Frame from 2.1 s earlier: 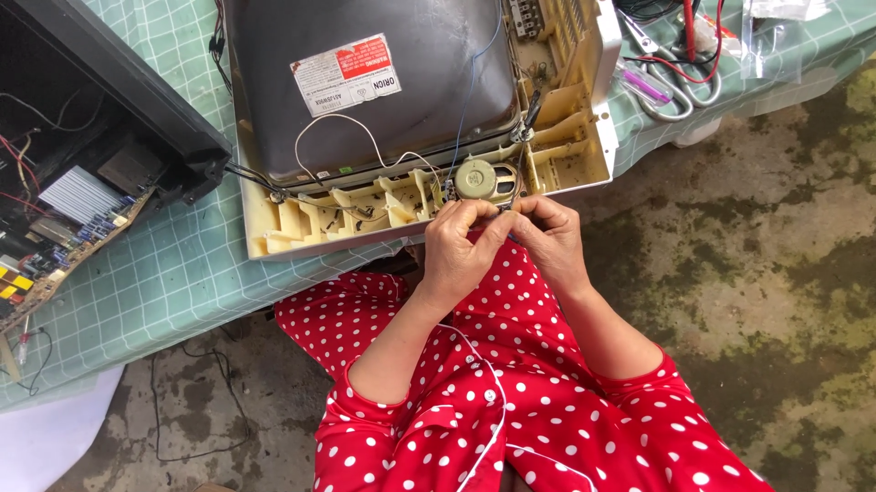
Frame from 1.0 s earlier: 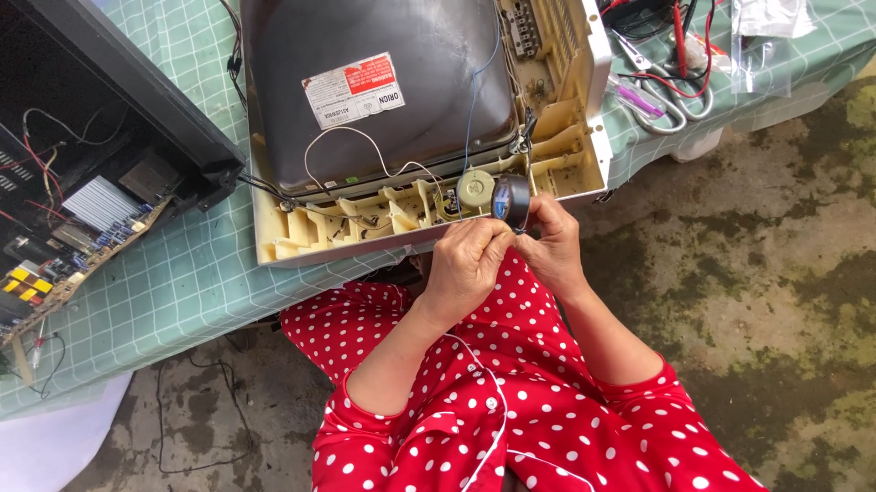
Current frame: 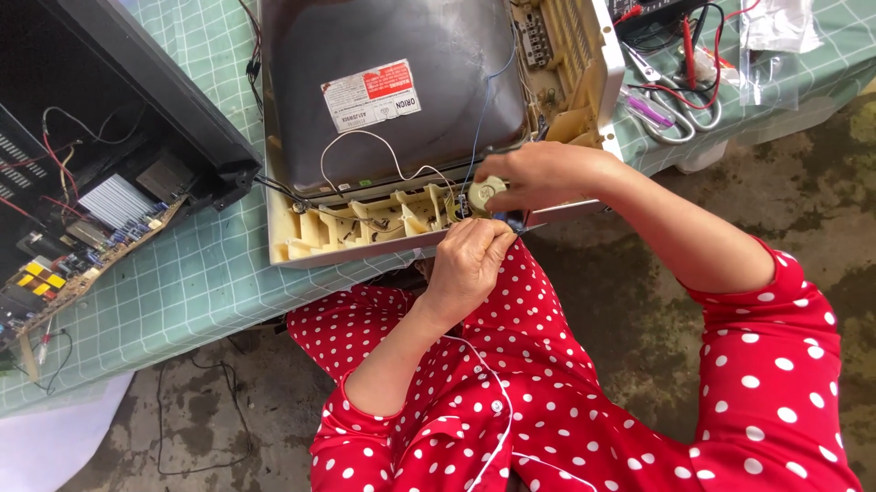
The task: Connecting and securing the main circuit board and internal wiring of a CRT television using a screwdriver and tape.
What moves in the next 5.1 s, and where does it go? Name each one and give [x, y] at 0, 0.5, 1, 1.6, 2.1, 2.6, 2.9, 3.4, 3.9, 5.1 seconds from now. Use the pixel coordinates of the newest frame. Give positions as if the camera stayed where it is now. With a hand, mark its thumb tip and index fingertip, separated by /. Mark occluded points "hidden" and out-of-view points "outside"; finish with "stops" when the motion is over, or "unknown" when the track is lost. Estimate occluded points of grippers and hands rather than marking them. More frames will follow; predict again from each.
black electrical tape roll: [508, 219] [490, 192] [496, 183] [494, 191] [515, 209] [515, 250] [511, 240] [508, 256] [505, 253] [503, 231]
spliced blue and black wires: [474, 148] [468, 144] [468, 144] [469, 148] [455, 154] [460, 160] [459, 157] [459, 156] [454, 153] [455, 139]
left hand: [511, 233]/[508, 240] [511, 228]/[504, 230] [499, 222]/[496, 227] [491, 224]/[493, 229] [484, 215]/[490, 214] [494, 227]/[497, 222] [493, 229]/[498, 223] [497, 230]/[497, 227] [494, 227]/[492, 225] [495, 214]/[487, 210]
right hand: [487, 214]/[483, 193] [489, 191]/[488, 137] [493, 188]/[496, 140] [488, 202]/[498, 162] [515, 224]/[539, 172] [507, 294]/[528, 258] [544, 243]/[536, 221] [505, 228]/[510, 221] [501, 227]/[502, 217] [498, 212]/[507, 206]

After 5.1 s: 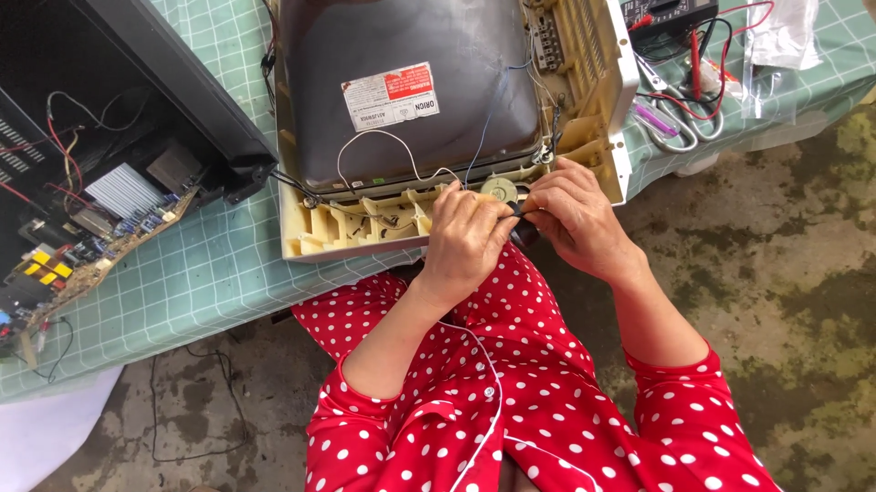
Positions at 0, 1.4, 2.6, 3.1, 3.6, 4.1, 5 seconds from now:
black electrical tape roll: [523, 232] [473, 207] [488, 250] [486, 252] [485, 255] stops
spliced blue and black wires: [480, 142] [452, 126] [468, 140] [477, 144] [480, 142] [486, 147] [482, 136]
left hand: [516, 216]/[508, 212] [483, 235]/[464, 189] [488, 234]/[495, 232] [495, 239]/[499, 235] [490, 252]/[494, 248] [486, 250]/[487, 243] [475, 245]/[480, 241]
right hand: [521, 214]/[529, 208] [484, 204]/[487, 204] [497, 218]/[500, 217] [496, 224]/[503, 222] [491, 229]/[497, 228] [679, 117]/[687, 105] [678, 125]/[688, 114]

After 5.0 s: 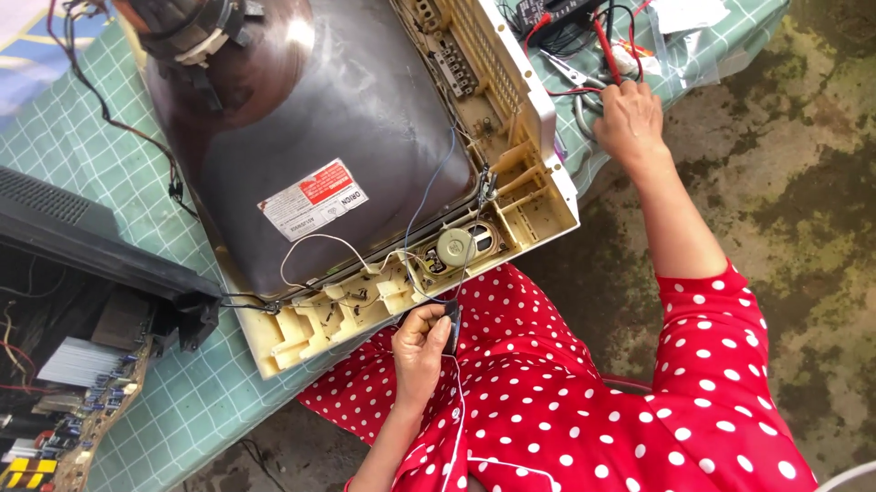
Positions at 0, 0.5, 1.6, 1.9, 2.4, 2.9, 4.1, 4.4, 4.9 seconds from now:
black electrical tape roll: [452, 328] [452, 327] [456, 330] [453, 330] [454, 329] [460, 337] [459, 345] stops
grey-handled scissors: [591, 96] [589, 92] [668, 150] [689, 238] [557, 330] [534, 324] [519, 318] [519, 320] [664, 229]
spliced blue and black wires: [418, 209] [415, 214] [416, 221] [405, 228] [412, 238] [419, 245] [419, 245] [416, 201] [416, 201]
left hand: [447, 322]/[450, 313] [447, 324]/[452, 314] [451, 328]/[456, 318] [449, 328]/[453, 317] [456, 333]/[445, 309] [461, 333]/[460, 323] [458, 333]/[461, 329] stops
right hand: [607, 117]/[613, 102] [622, 110]/[618, 97] [665, 165]/[652, 131] [684, 280]/[678, 224] [570, 374]/[539, 313] [550, 369]/[518, 314] [532, 342]/[507, 307] [533, 344]/[508, 308] [641, 241]/[639, 208]

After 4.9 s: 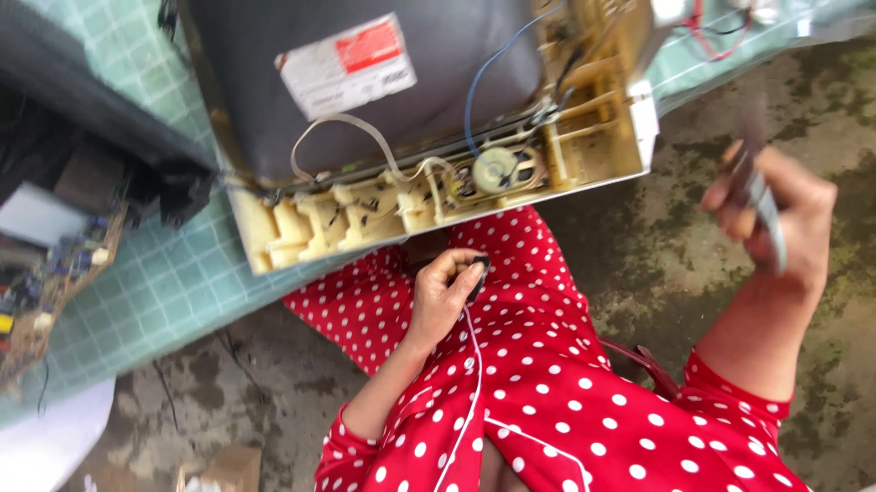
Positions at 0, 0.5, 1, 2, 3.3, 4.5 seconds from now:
black electrical tape roll: [478, 277] [488, 272] [485, 273] [457, 306] [433, 292] [773, 35]
grey-handled scissors: [757, 191] [672, 60] [686, 54] stops
left hand: [478, 268]/[484, 261] [489, 263]/[492, 256] [486, 273]/[487, 257] [472, 313]/[450, 288] [453, 309]/[429, 299] [518, 251]/[501, 214]
right hand: [720, 201]/[726, 163] [672, 82]/[693, 37] [704, 24]/[714, 7] [468, 302]/[477, 298] [464, 270]/[462, 268] [750, 61]/[760, 71]

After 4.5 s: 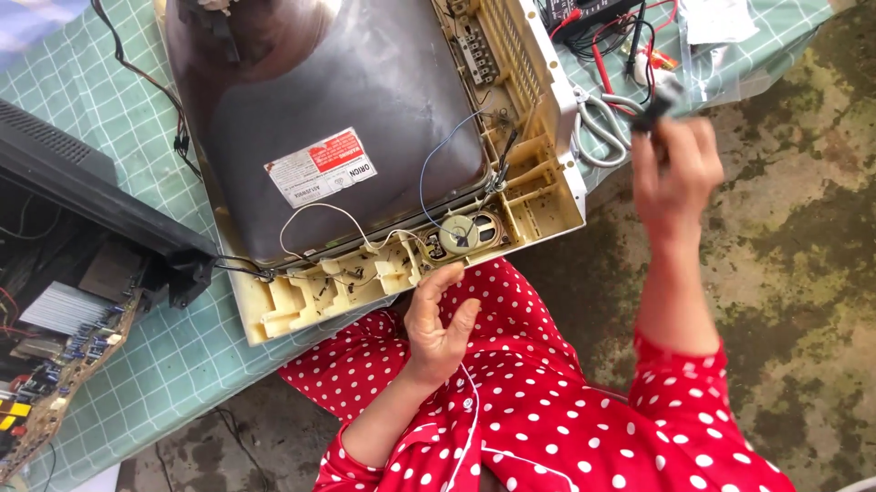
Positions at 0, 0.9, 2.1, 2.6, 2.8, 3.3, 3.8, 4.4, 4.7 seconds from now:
black electrical tape roll: [653, 111] [592, 90] stops
left hand: [474, 301]/[455, 270] [449, 269]/[436, 245] [469, 229]/[475, 218] [466, 228]/[470, 222] [470, 232]/[476, 227] [472, 233]/[474, 231] [483, 240]/[473, 232] [473, 231]/[469, 232] [477, 231]/[471, 227]
right hand: [644, 130]/[654, 136] [531, 222]/[519, 212] [485, 224]/[483, 220] [500, 216]/[483, 215] [491, 211]/[479, 216] [484, 234]/[487, 231] [482, 234]/[487, 232] [483, 233]/[487, 225] [486, 228]/[491, 224]

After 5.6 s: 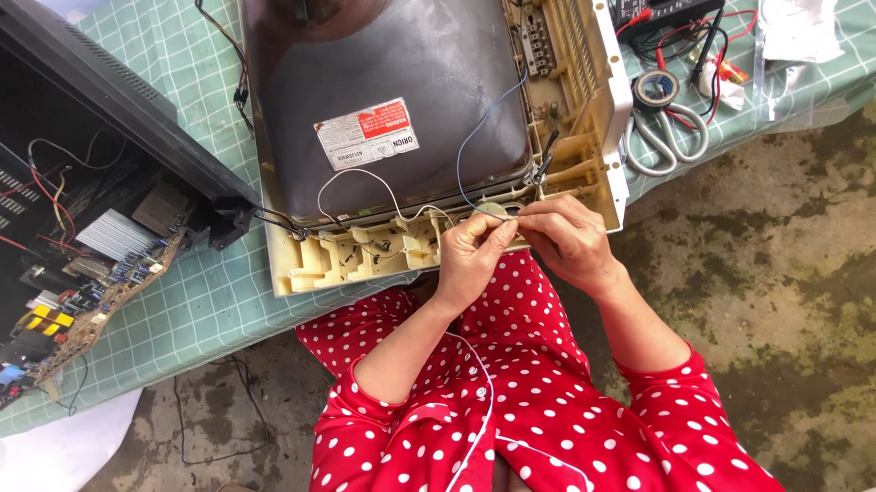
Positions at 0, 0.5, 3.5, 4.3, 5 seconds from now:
left hand: [514, 225]/[517, 227] [509, 224]/[513, 216] [128, 347]/[97, 366] [110, 271]/[97, 291] [116, 266]/[120, 276]
right hand: [519, 221]/[518, 223] [518, 223]/[521, 216] [388, 460]/[383, 405] [427, 278]/[441, 258] [424, 273]/[457, 266]

